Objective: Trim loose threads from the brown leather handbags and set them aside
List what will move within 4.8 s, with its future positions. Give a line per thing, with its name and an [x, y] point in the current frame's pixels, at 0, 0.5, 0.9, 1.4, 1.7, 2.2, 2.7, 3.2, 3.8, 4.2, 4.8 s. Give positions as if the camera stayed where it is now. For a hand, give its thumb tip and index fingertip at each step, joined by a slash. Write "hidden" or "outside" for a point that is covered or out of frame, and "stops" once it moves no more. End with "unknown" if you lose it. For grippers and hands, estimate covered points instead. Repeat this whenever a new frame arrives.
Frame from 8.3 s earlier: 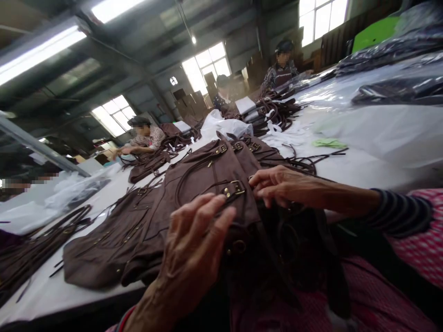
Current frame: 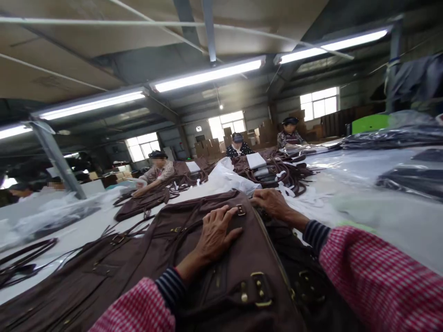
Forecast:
brown leather handbag: [211, 258] [203, 231] [217, 221] [206, 281] [203, 285] [202, 255] [208, 246] [203, 241] [205, 254] [202, 263] [199, 253]
left hand: [240, 232]/[238, 212] [233, 223]/[254, 217] [255, 228]/[259, 235] [204, 235]/[205, 234] [220, 230]/[218, 242] [224, 228]/[222, 231] unknown
right hand: [252, 198]/[256, 203] [264, 215]/[264, 215] [269, 260]/[266, 248] [274, 264]/[286, 282] [260, 248]/[272, 258] [233, 222]/[231, 221] [232, 216]/[233, 217] [233, 215]/[231, 214] [261, 206]/[258, 208] [350, 247]/[348, 250] [316, 241]/[306, 240]

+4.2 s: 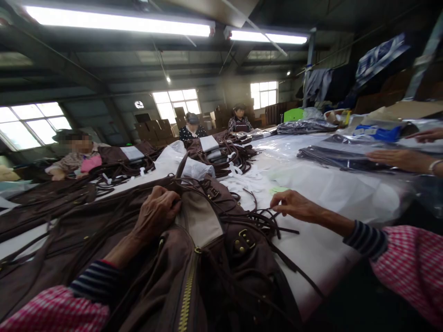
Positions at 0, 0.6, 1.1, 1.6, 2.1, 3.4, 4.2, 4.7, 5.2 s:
brown leather handbag: [142, 263] [136, 254] [140, 247] [147, 253] [148, 255] [154, 264] [155, 277] [164, 272] [165, 271]
small green tag: hidden hidden hidden hidden hidden [280, 186] [238, 193] [184, 204] [190, 201]
left hand: [179, 203]/[178, 203] [175, 203]/[172, 202] [175, 203]/[173, 203] [177, 203]/[175, 202] [175, 201]/[174, 201] [178, 209]/[178, 208] [174, 224]/[180, 224] [181, 212]/[178, 213] [179, 209]/[179, 208]
right hand: [274, 207]/[273, 210] [253, 209]/[247, 210] [262, 224]/[252, 216] [282, 193]/[283, 196] [284, 187]/[285, 193] [280, 184]/[278, 185] [238, 187]/[243, 191] [188, 196]/[190, 201] [193, 193]/[194, 198]

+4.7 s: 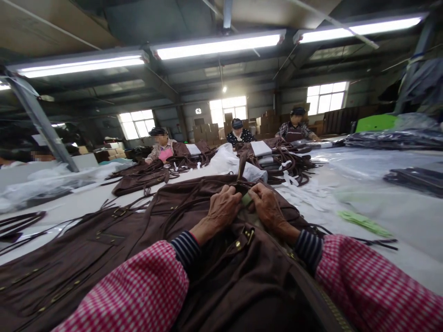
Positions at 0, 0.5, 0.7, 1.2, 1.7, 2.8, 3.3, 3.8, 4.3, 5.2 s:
brown leather handbag: [225, 254] [227, 253] [224, 250] [218, 248] [216, 251] [222, 251] [219, 250] [221, 242] [220, 243] [217, 253]
left hand: [242, 205]/[238, 205] [240, 202]/[239, 201] [241, 200]/[241, 200] [240, 197]/[240, 199] [241, 196]/[241, 197] [245, 212]/[240, 216] [244, 209]/[242, 210] [244, 208]/[240, 214] [247, 211]/[243, 212] [245, 206]/[240, 212]

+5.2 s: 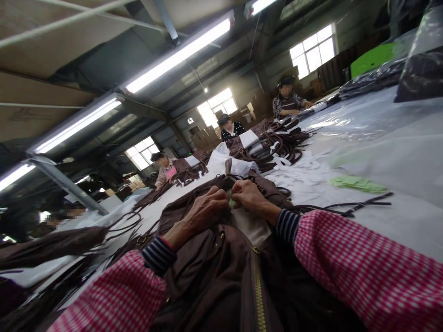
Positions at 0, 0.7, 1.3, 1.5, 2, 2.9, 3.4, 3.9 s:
brown leather handbag: [211, 258] [213, 263] [217, 262] [221, 265] [223, 259] [213, 229] stops
left hand: [228, 209]/[226, 214] [224, 209]/[225, 213] [222, 212]/[222, 221] [221, 210]/[220, 216] [222, 205]/[229, 199] [224, 196]/[224, 195] [225, 193]/[222, 191] [223, 193]/[220, 190]
right hand: [234, 199]/[230, 196] [229, 205]/[227, 208] [236, 208]/[230, 206] [233, 220]/[236, 224] [236, 215]/[236, 214] [247, 191]/[245, 194] outside/[421, 239] outside

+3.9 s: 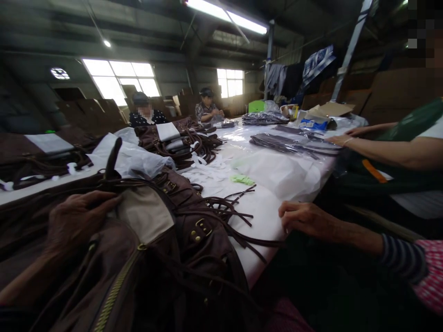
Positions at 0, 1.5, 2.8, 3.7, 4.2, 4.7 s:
brown leather handbag: [76, 263] [69, 291] [25, 268] [39, 277] [41, 275] [59, 279]
crumpled white wrapping sheet: [128, 158] [128, 158] [126, 161] [147, 145] [148, 149] [149, 152]
left hand: [114, 199]/[109, 197] [105, 206]/[107, 208] [106, 211]/[105, 220] [108, 211]/[107, 217] stops
right hand: [288, 225]/[288, 233] [182, 166]/[183, 168] [152, 151]/[154, 153] [176, 157]/[177, 158] unknown

